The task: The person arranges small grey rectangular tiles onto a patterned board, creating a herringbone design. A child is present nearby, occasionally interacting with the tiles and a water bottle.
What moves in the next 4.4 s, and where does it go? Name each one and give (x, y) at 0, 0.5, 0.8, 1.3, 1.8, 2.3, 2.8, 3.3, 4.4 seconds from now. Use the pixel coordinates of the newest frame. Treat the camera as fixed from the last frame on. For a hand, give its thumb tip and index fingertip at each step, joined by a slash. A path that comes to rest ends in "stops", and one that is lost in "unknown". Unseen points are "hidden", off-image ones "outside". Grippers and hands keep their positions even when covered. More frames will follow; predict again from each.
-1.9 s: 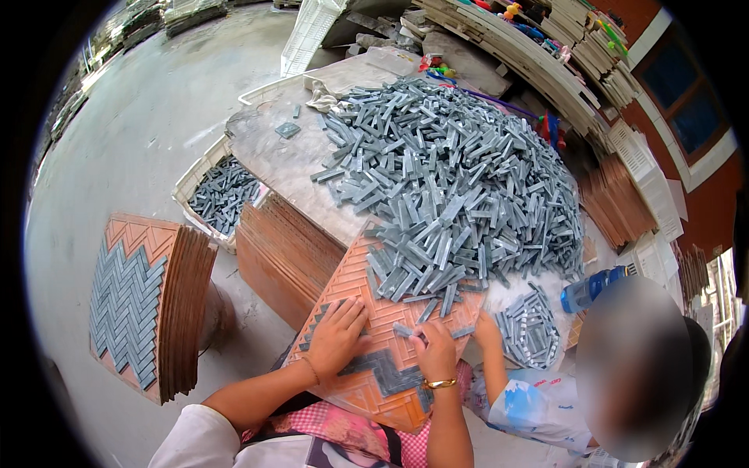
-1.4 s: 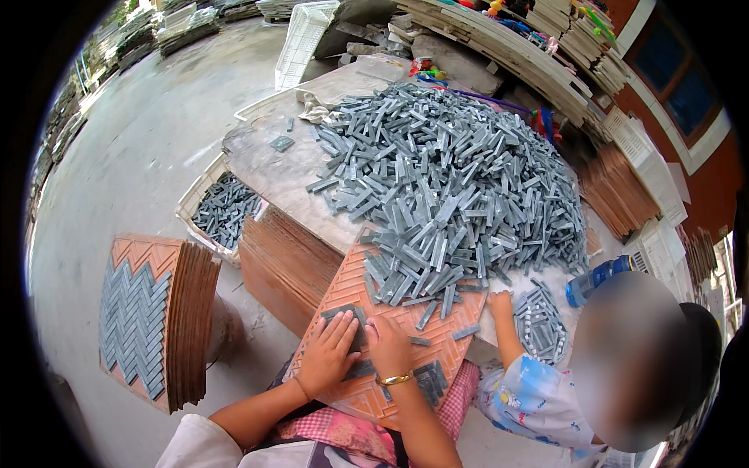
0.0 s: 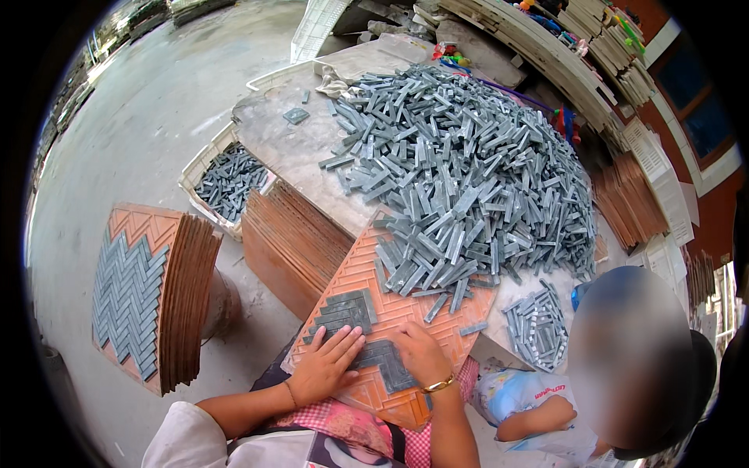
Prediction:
small grey rectangular tile: (435, 308) (439, 315) (406, 333) (384, 335) (391, 332) (391, 332) (391, 332) hidden hidden
small grey rectangular tile: (473, 329) (473, 329) (473, 329) (473, 329) (465, 309) (445, 310) (394, 322) stops
small grey rectangular tile: hidden hidden hidden hidden hidden hidden hidden (423, 295) (414, 350)
right hand: (396, 346)/(391, 335) (428, 320)/(441, 312) (417, 342)/(421, 330) (395, 332)/(395, 321) (454, 308)/(464, 303) (439, 326)/(448, 319) (406, 321)/(409, 311) (412, 288)/(422, 291) (407, 349)/(411, 341)

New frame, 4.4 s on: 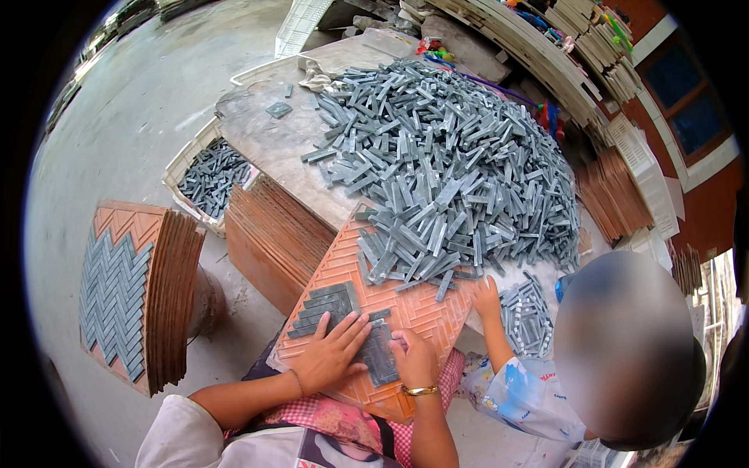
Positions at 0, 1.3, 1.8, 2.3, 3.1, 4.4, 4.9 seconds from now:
small grey rectangular tile: (445, 285) (430, 310) (399, 336) hidden hidden hidden hidden
small grey rectangular tile: hidden (441, 283) (441, 283) (434, 280) (401, 321) hidden hidden
small grey rectangular tile: hidden hidden hidden hidden (430, 286) (417, 344) (415, 345)
left hand: (364, 368)/(368, 327) (381, 376)/(395, 340) (373, 379)/(383, 340) unknown
right hand: (391, 343)/(396, 334) (425, 322)/(427, 315) (397, 340)/(401, 337) (419, 277)/(436, 275) (408, 335)/(413, 333) (427, 349)/(426, 337) (420, 348)/(421, 336)

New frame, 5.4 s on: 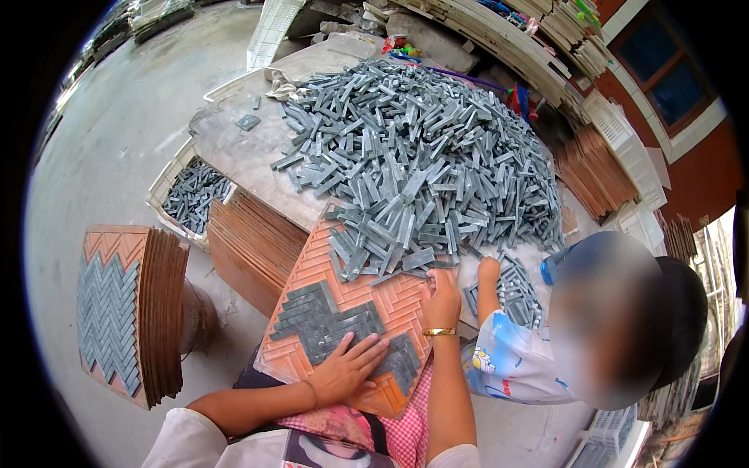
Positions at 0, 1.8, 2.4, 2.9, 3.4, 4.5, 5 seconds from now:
small grey rectangular tile: (428, 280) (399, 331) hidden hidden hidden hidden hidden
small grey rectangular tile: hidden (410, 294) (404, 319) (402, 322) (407, 320) hidden hidden
small grey rectangular tile: hidden (438, 264) (438, 264) (438, 264) (420, 288) (379, 304) (377, 299)
left hand: (373, 386)/(382, 350) (382, 382)/(386, 339) (385, 381)/(387, 337) (388, 378)/(389, 335) (389, 377)/(392, 337) (369, 361)/(379, 326) (379, 351)/(384, 315)
right hand: (422, 288)/(429, 275) (419, 292)/(422, 284) (416, 302)/(418, 307) (414, 309)/(420, 305) (421, 299)/(425, 294) (386, 314)/(391, 308) (393, 287)/(392, 276)

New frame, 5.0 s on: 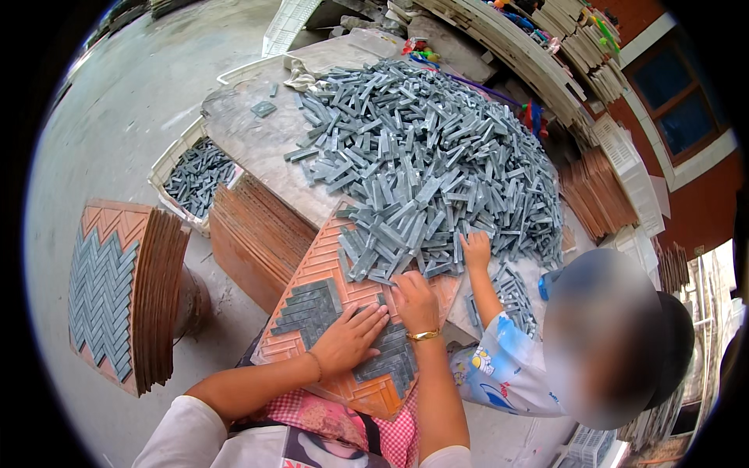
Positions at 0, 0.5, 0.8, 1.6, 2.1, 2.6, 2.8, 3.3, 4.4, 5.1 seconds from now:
small grey rectangular tile: (390, 283) (411, 313) (407, 314) (404, 315) hidden hidden hidden hidden hidden hidden
small grey rectangular tile: (423, 268) (423, 268) (423, 268) (423, 268) (431, 288) (433, 355) (430, 357) hidden hidden hidden
small grey rectangular tile: hidden hidden hidden hidden (443, 278) (443, 278) (443, 278) (443, 278) (439, 324) hidden
small grey rectangular tile: hidden hidden hidden hidden hidden hidden hidden hidden (438, 270) (427, 320)
left hand: (378, 352)/(387, 317) (377, 352)/(387, 315) (376, 351)/(386, 315) (382, 354)/(390, 316) (387, 347)/(398, 308) (391, 345)/(401, 307) (390, 346)/(401, 307) (390, 368)/(408, 334) (395, 368)/(409, 334) (400, 365)/(414, 333)
right hand: (397, 290)/(398, 279) (425, 316)/(425, 305) (426, 314)/(420, 304) (415, 309)/(415, 304) (420, 300)/(429, 291) (417, 352)/(420, 343) (413, 357)/(417, 348) (428, 305)/(437, 302) (425, 317)/(431, 305) (427, 332)/(433, 323)

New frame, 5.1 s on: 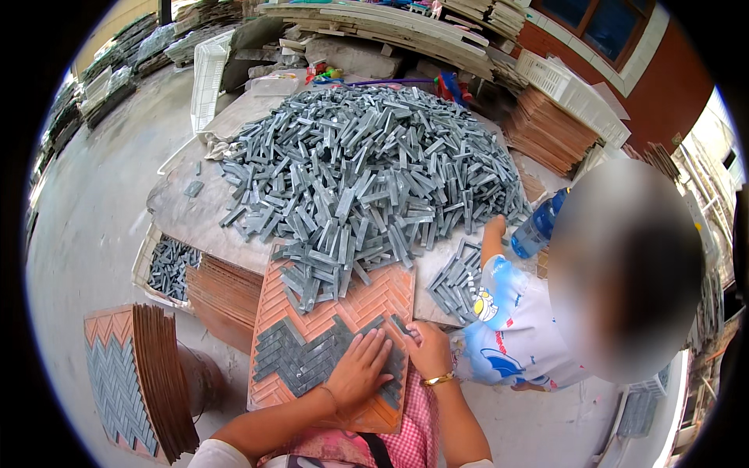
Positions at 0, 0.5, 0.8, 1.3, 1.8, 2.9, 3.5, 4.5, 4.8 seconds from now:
small grey rectangular tile: hidden hidden hidden (413, 267) (415, 337) (400, 325) hidden hidden hidden
small grey rectangular tile: hidden hidden hidden hidden hidden hidden (412, 269) (410, 324) hidden
left hand: (390, 377)/(390, 342) (389, 381)/(387, 341) (394, 375)/(393, 333) (401, 393)/(410, 357) (399, 397)/(409, 363) (400, 374)/(395, 330) (401, 367)/(396, 328) (400, 353)/(394, 313) (398, 352)/(394, 311)
right hand: (405, 336)/(408, 326) (400, 344)/(403, 335) (414, 315)/(416, 309) (410, 271)/(415, 262) (406, 333)/(407, 329) (401, 328)/(402, 321) (413, 287)/(420, 274) (405, 323)/(408, 319) (410, 336)/(413, 330)

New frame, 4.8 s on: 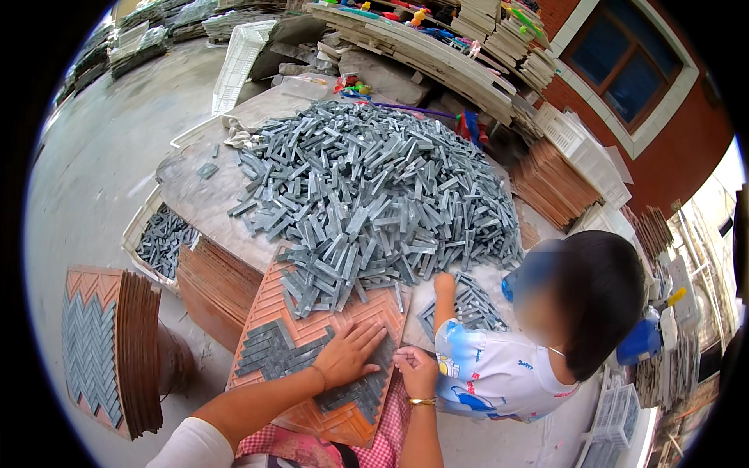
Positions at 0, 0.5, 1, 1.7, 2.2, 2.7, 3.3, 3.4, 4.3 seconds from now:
small grey rectangular tile: (399, 297) (399, 299) (390, 323) (386, 321) hidden hidden hidden hidden hidden
small grey rectangular tile: hidden hidden hidden hidden (400, 286) (396, 317) hidden hidden hidden
small grey rectangular tile: hidden hidden hidden hidden hidden hidden (376, 287) (379, 298) (376, 306)
right hand: (393, 356)/(397, 351) (399, 310)/(406, 306) (398, 330)/(398, 323) (394, 320)/(396, 312) (392, 292)/(398, 282) (397, 326)/(401, 319) (376, 295)/(380, 282) (381, 307)/(382, 295) (367, 308)/(371, 296)

